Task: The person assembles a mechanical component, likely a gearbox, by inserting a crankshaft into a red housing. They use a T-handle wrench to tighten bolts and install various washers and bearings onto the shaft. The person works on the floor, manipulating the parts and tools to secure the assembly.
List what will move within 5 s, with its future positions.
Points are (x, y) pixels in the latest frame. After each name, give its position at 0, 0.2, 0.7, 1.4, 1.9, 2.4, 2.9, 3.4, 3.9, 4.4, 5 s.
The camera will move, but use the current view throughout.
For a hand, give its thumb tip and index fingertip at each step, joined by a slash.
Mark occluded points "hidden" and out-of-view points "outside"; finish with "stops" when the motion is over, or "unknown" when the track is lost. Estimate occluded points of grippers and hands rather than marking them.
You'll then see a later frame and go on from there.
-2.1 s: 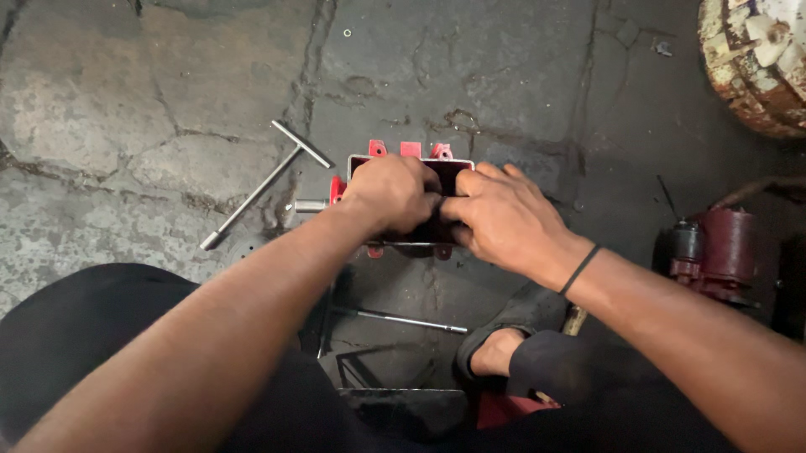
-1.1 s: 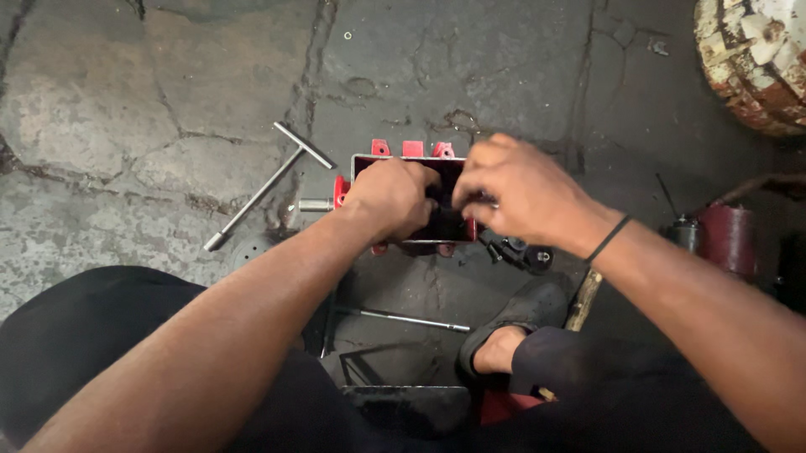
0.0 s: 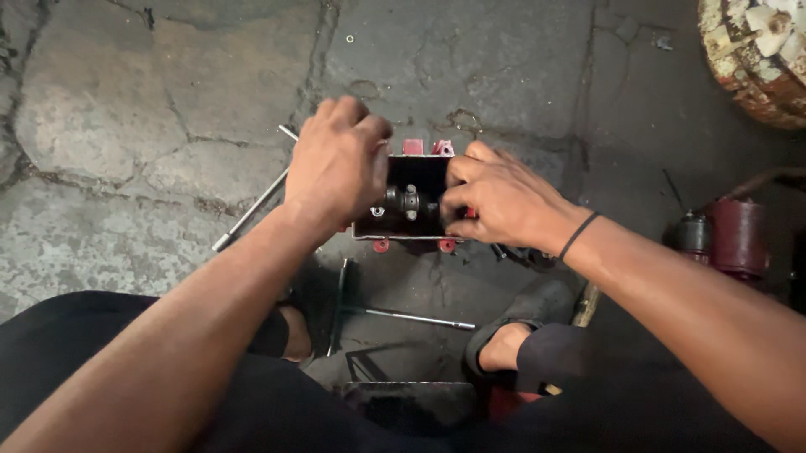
small steel bolt: hidden hidden hidden hidden hidden hidden hidden hidden hidden (515, 176) (547, 202)
left hand: (381, 150)/(384, 135) (376, 190)/(366, 144) (366, 191)/(369, 147) (425, 217)/(424, 190) (448, 232)/(451, 212) (439, 236)/(450, 222) (440, 242)/(456, 225) (438, 246)/(458, 227) (433, 245)/(456, 219) (441, 236)/(453, 228) (444, 241)/(462, 224)
right hand: (455, 235)/(453, 220) (451, 236)/(455, 217) (455, 237)/(455, 223) (450, 210)/(461, 195) (538, 191)/(546, 186) (546, 205)/(553, 199) (502, 268)/(509, 255) (466, 251)/(480, 239) (463, 234)/(470, 233) (504, 174)/(513, 179) (547, 211)/(531, 186)

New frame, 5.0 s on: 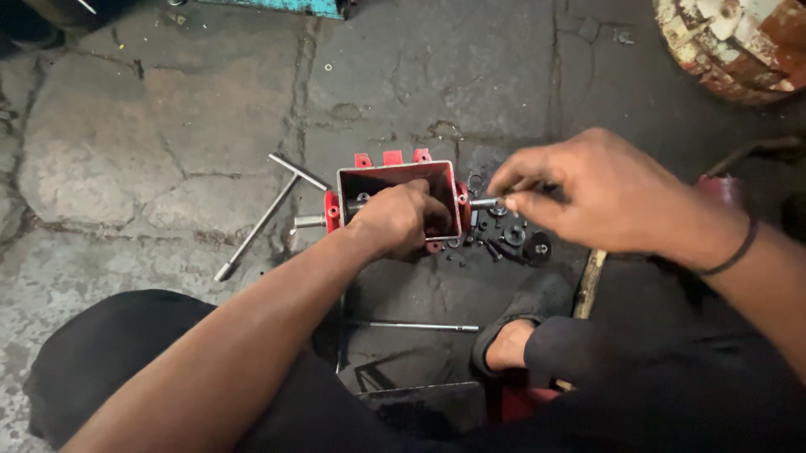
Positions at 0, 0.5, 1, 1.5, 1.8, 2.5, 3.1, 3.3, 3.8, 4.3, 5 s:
small steel bolt: (506, 196) (467, 186) (462, 193) (457, 185) (451, 189) hidden hidden hidden hidden hidden hidden
left hand: (428, 247)/(443, 229) (418, 244)/(442, 221) (421, 252)/(439, 229) (423, 249)/(440, 232) (421, 243)/(439, 234) (388, 161)/(363, 150) (387, 167)/(362, 167) stops
right hand: (507, 204)/(491, 184) (480, 194)/(470, 167) (474, 196)/(463, 172) (466, 195)/(462, 172) (461, 195)/(456, 174) (442, 214)/(440, 196) (429, 219)/(437, 199) (440, 225)/(432, 203) (436, 221)/(431, 203) (425, 217)/(437, 202) (427, 210)/(438, 189)

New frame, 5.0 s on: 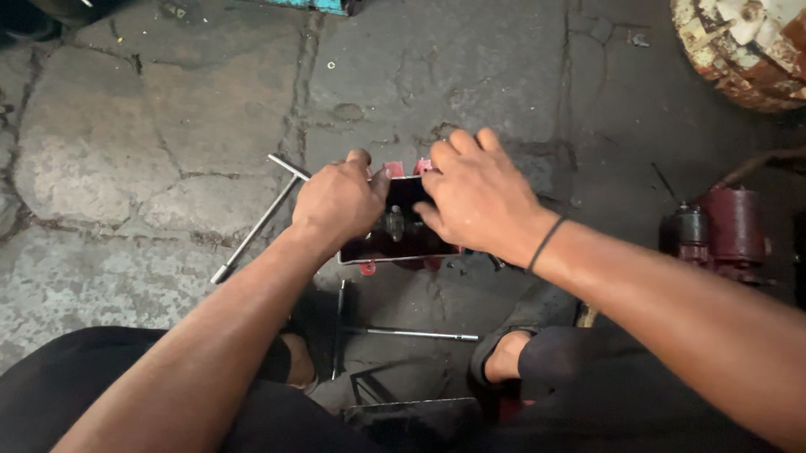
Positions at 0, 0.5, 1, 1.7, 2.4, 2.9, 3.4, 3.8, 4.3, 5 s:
red metal housing with crankshaft: (398, 220) (397, 221) (396, 222) (397, 221) (395, 217) (398, 215) (396, 215) (408, 206) stops
steel T-handle socket wrench: (258, 225) (258, 225) (258, 225) (258, 225) (258, 225) (258, 225) (258, 225) (258, 225) (258, 225) (305, 193)
left hand: (387, 170)/(360, 169) (386, 171)/(359, 170) (386, 175)/(362, 170) (387, 173)/(363, 169) (385, 175)/(362, 166) (386, 176)/(365, 167) (355, 128)/(335, 125) (277, 158)/(267, 158) (260, 249)/(231, 240) (257, 247)/(253, 244)
right hand: (427, 216)/(440, 194) (438, 228)/(434, 208) (428, 226)/(434, 202) (431, 227)/(434, 202) (436, 228)/(436, 204) (436, 223)/(433, 199) (419, 210)/(430, 187) (492, 175)/(504, 159) (558, 179)/(571, 162) (545, 194)/(555, 178)

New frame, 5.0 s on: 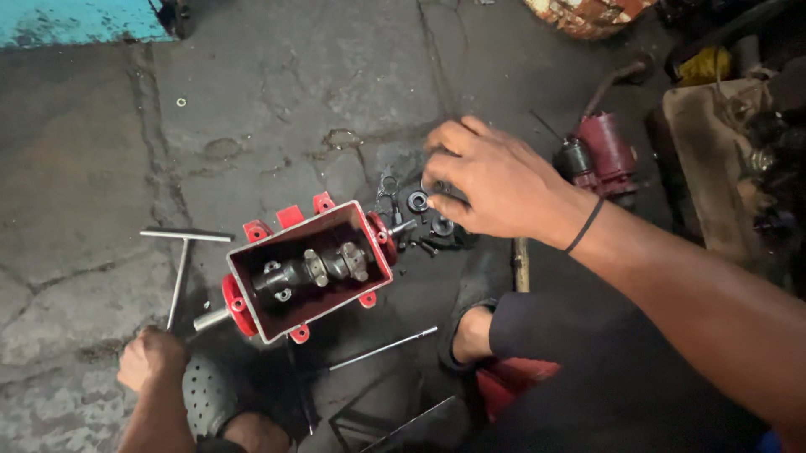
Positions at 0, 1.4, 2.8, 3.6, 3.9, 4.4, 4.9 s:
steel T-handle socket wrench: (179, 284) (360, 100) (393, 234) (365, 257) (349, 268) (353, 293) (351, 311)
left hand: (164, 338)/(158, 335) (312, 212)/(301, 228) (352, 265)/(372, 236) (339, 257)/(351, 226) (334, 247)/(336, 230) (343, 260)/(345, 230) (341, 262)/(337, 239)
right hand: (434, 205)/(437, 187) (422, 46)/outside (394, 235)/(386, 207) (367, 244)/(331, 221) (362, 233)/(339, 215) (342, 270)/(320, 244) (347, 283)/(334, 260)

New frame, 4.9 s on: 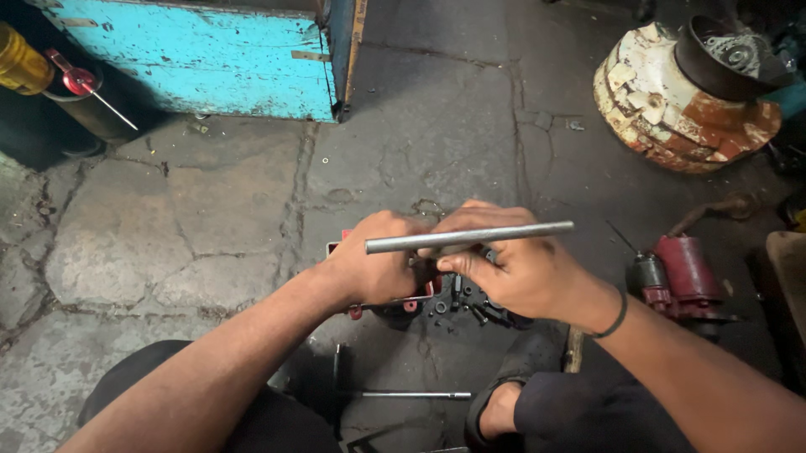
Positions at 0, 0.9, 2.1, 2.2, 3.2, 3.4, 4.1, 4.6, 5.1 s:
steel T-handle socket wrench: (447, 247) (446, 257) (456, 246) (453, 247) (434, 274) (429, 239) (425, 248) (427, 242) (429, 235)
left hand: (427, 268)/(428, 253) (439, 271)/(444, 248) (449, 262)/(450, 243) (448, 264)/(452, 245) (374, 321)/(369, 223) (388, 314)/(357, 229) (384, 317)/(373, 219) (392, 311)/(352, 229) (390, 312)/(354, 226)
right hand: (436, 261)/(434, 243) (485, 225)/(449, 203) (472, 230)/(436, 161) (467, 261)/(404, 212) (411, 251)/(432, 231) (418, 191)/(445, 194) (392, 278)/(456, 218) (379, 240)/(474, 205) (397, 233)/(457, 202)

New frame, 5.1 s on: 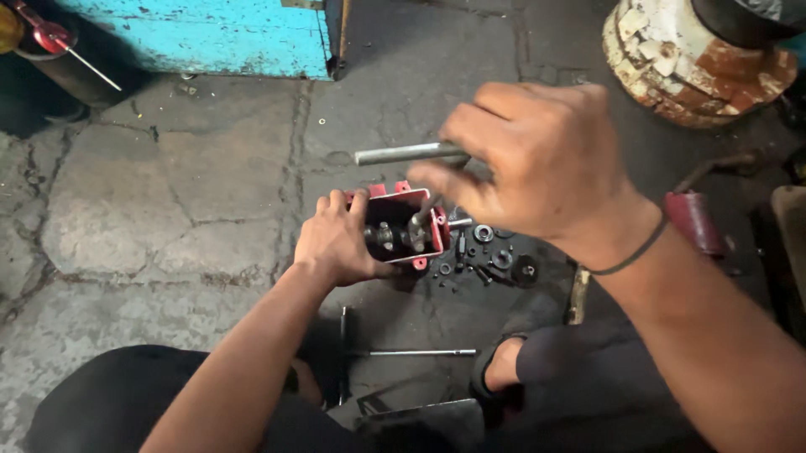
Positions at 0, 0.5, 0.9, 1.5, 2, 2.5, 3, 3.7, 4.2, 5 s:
steel T-handle socket wrench: (443, 187) (422, 188) (420, 191) (432, 184) (416, 194) (417, 185) (429, 185) (448, 185) (442, 225) (435, 244)
left hand: (398, 274)/(358, 189) (395, 275)/(358, 191) (393, 275)/(354, 193) (391, 273)/(357, 192) (400, 274)/(358, 182) (406, 269)/(372, 187) (408, 266)/(368, 192) (413, 263)/(371, 190) stops
right hand: (409, 185)/(474, 151) (410, 170)/(431, 143) (409, 175)/(437, 151) (431, 174)/(454, 146) (392, 191)/(447, 169) (392, 144)/(464, 127) unknown

